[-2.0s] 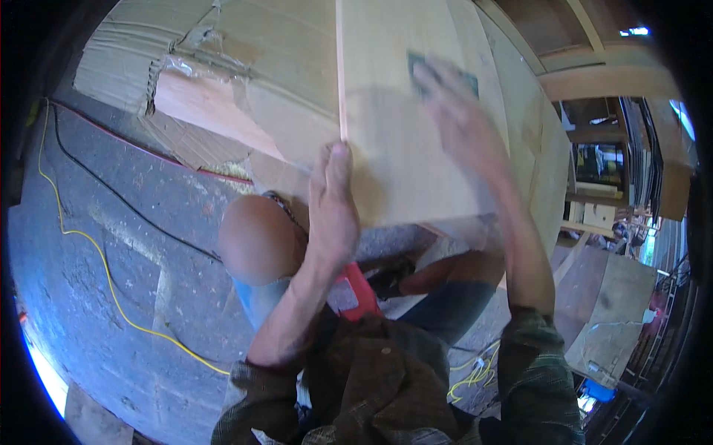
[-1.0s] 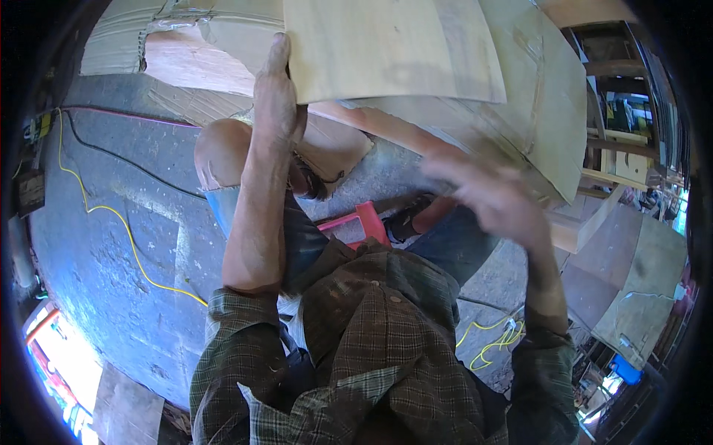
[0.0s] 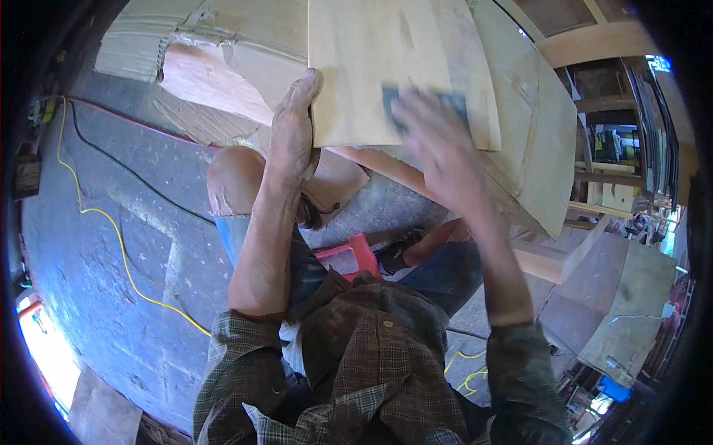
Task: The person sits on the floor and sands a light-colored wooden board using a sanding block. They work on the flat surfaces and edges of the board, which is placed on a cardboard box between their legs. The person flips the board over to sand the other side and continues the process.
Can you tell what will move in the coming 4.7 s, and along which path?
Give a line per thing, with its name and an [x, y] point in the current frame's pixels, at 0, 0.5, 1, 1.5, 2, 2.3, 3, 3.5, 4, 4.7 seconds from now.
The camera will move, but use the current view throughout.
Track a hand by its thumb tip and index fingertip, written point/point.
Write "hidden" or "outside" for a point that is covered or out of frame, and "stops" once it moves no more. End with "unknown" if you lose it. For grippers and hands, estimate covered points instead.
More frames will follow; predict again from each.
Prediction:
light-colored wooden board: [396, 65] [390, 74] [397, 77] [399, 81] [426, 92] [405, 72] [429, 42] [355, 66] [405, 62] [364, 62]
blue-green sanding block: [424, 111] [406, 92] [386, 74] [366, 57] [376, 58] [372, 142] [392, 206] [381, 209] stops
left hand: [313, 74]/[333, 71] [313, 70]/[341, 65] [316, 68]/[347, 63] [314, 72]/[345, 67] [319, 75]/[345, 66] [302, 77]/[329, 71] [422, 129]/[424, 85] outside [446, 21]/[457, 11] outside
right hand: [411, 140]/[399, 108] outside [367, 19]/[354, 0] [360, 91]/[343, 64] [355, 86]/[346, 65] [349, 174]/[332, 150] [387, 212]/[385, 204] [390, 218]/[386, 207] stops

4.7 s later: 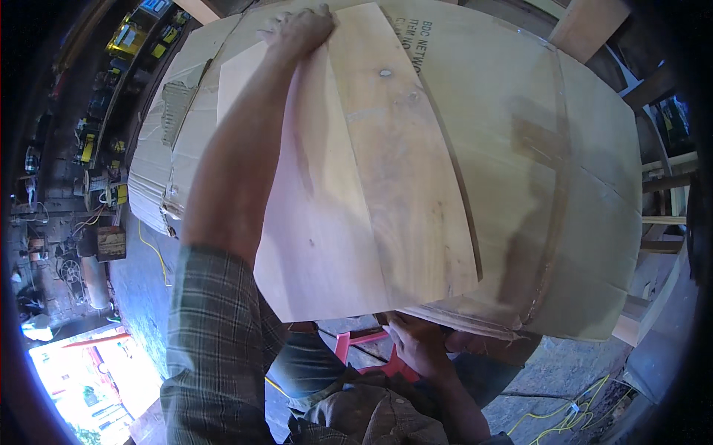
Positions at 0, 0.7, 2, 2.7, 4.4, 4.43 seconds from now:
light-colored wooden board: [348, 156] [340, 160] [351, 168] [344, 163] [348, 208] [348, 208]
blue-green sanding block: [382, 319] [394, 310] [384, 309] [380, 313] hidden hidden
left hand: [331, 18]/[321, 17] [286, 135]/[268, 104] [399, 82]/[387, 51] [381, 78]/[364, 53] [484, 339]/[506, 306] [475, 371]/[495, 346]
right hand: [393, 332]/[390, 317] [392, 316]/[396, 312] [387, 323]/[383, 309] [382, 326]/[379, 312] [390, 318]/[389, 307] [389, 318]/[389, 307]

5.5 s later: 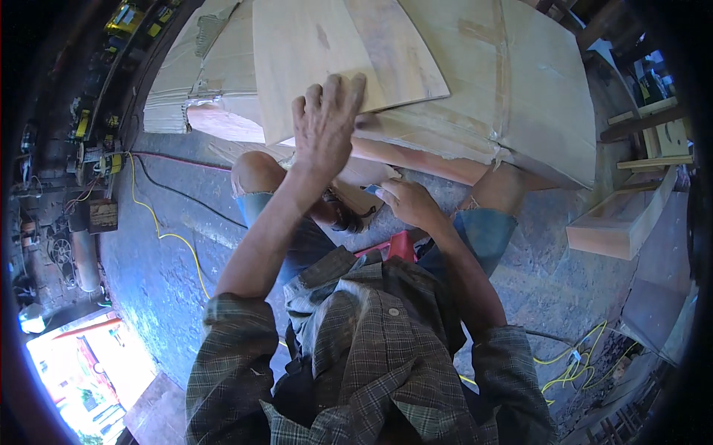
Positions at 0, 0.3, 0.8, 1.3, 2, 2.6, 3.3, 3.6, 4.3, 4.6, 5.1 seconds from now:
light-colored wooden board: [340, 53] [327, 49] [309, 59] [318, 38] [327, 42] [314, 54] [321, 59] [318, 59] [289, 76] [289, 76] [307, 59]
blue-green sanding block: [375, 190] [409, 190] [371, 115] [380, 89] [390, 115] [303, 110] outside [359, 81] [479, 38] [477, 38] [471, 38]
left hand: [340, 125]/[363, 80] [304, 116]/[340, 81] [254, 109]/[288, 83] [281, 111]/[306, 84] [277, 48]/[253, 46] [286, 32]/[273, 23] [287, 32]/[276, 16] [285, 35]/[273, 20] [414, 170]/[412, 139] [378, 124]/[378, 79] [283, 100]/[264, 73]
right hand: [380, 194]/[383, 189] [416, 174]/[408, 165] [384, 142]/[355, 130] [352, 132]/[345, 102] [374, 143]/[359, 115] [331, 131]/[295, 117] [410, 12]/[401, 10] [382, 84]/[355, 72] [488, 46]/[491, 33] [484, 44]/[486, 32] [480, 47]/[482, 33]

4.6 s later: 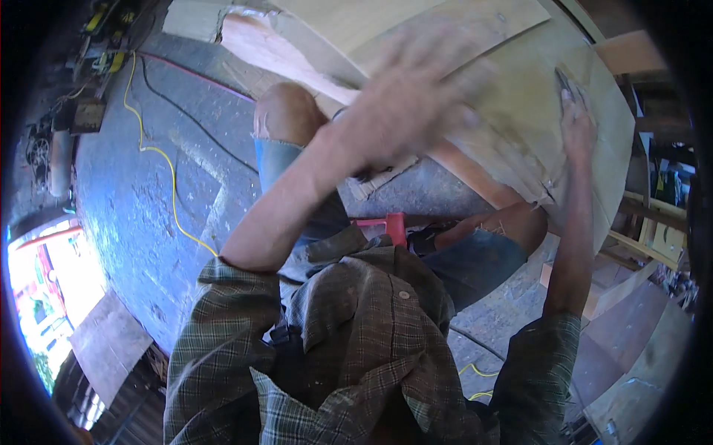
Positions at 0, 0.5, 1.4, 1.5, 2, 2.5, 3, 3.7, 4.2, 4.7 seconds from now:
light-colored wooden board: [407, 28] [407, 19] [418, 12] [429, 8] [440, 16] [450, 13] outside [530, 99] [510, 101] [486, 127]
blue-green sanding block: [565, 86] [562, 83] [569, 116] [569, 116] [569, 116] [569, 116] [578, 124] [589, 177] stops
left hand: [466, 130]/[492, 89] [356, 47]/[343, 8] outside outside outside/[296, 3] [297, 1]/[308, 8] outside [496, 185]/[532, 158] [466, 102]/[464, 58] [542, 50]/[532, 19]
right hand: [567, 93]/[572, 83] [563, 93]/[569, 82] [400, 124]/[425, 73] [368, 123]/[381, 77] [415, 116]/[429, 88] [426, 124]/[450, 90] [538, 84]/[563, 73] [578, 179]/[600, 170] stops

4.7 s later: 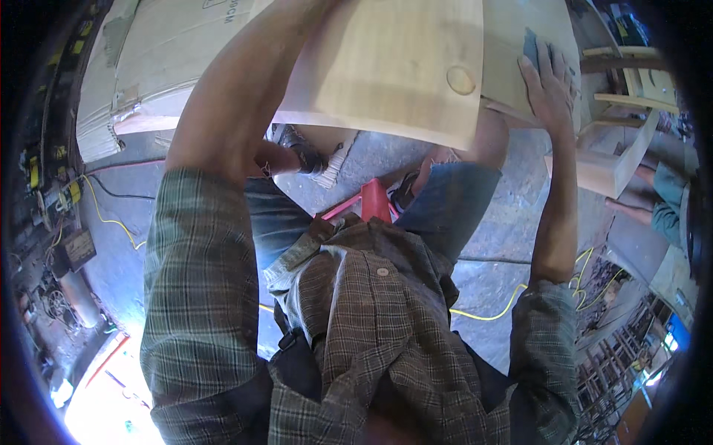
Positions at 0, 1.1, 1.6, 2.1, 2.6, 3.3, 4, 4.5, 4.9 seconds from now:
light-colored wooden board: [384, 61] outside outside outside [342, 14] [316, 24] hidden hidden hidden
blue-green sanding block: [535, 51] [553, 63] [553, 63] [553, 63] [553, 63] [548, 59] [537, 53] hidden hidden
left hand: outside [284, 43]/[275, 9] [279, 42]/[271, 16] [270, 29]/[260, 22] [272, 14]/[270, 17] [261, 81]/[287, 80] unknown
right hand: [523, 59]/[543, 37] [477, 52]/[503, 26] [387, 101]/[416, 57] [415, 83]/[441, 53] [424, 82]/[442, 48] [541, 65]/[552, 44] [532, 64]/[544, 42] unknown

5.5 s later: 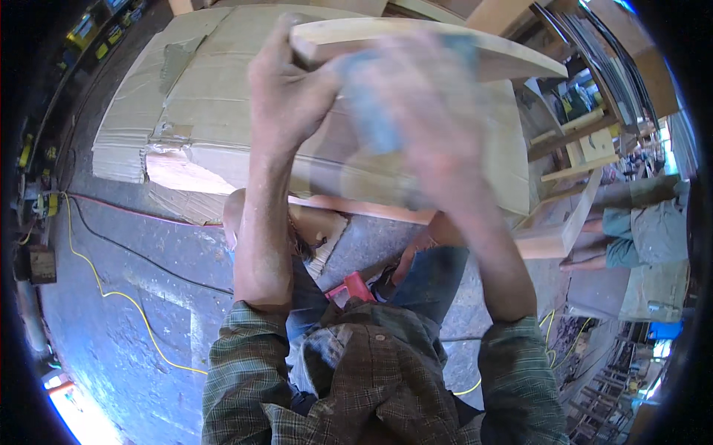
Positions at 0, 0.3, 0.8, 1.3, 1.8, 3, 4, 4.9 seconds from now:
light-colored wooden board: [423, 47] [422, 54] [432, 66] [426, 57] [422, 55] [431, 56] [431, 63] [420, 59]
blue-green sanding block: [401, 89] [423, 68] [586, 125] [396, 106] [371, 109] [538, 93] [528, 94] [501, 74]
left hand: [374, 55]/[341, 37] [383, 63]/[348, 44] [387, 76]/[349, 50] [372, 78]/[341, 50] [368, 80]/[338, 50] [335, 74]/[302, 53] [337, 75]/[298, 59] [344, 79]/[309, 61]
right hand: [444, 106]/[425, 59] [498, 96]/[497, 43] [515, 126]/[532, 84] [445, 120]/[431, 65] [437, 101]/[403, 51] [548, 108]/[545, 74] [536, 102]/[536, 69] [513, 94]/[520, 52]

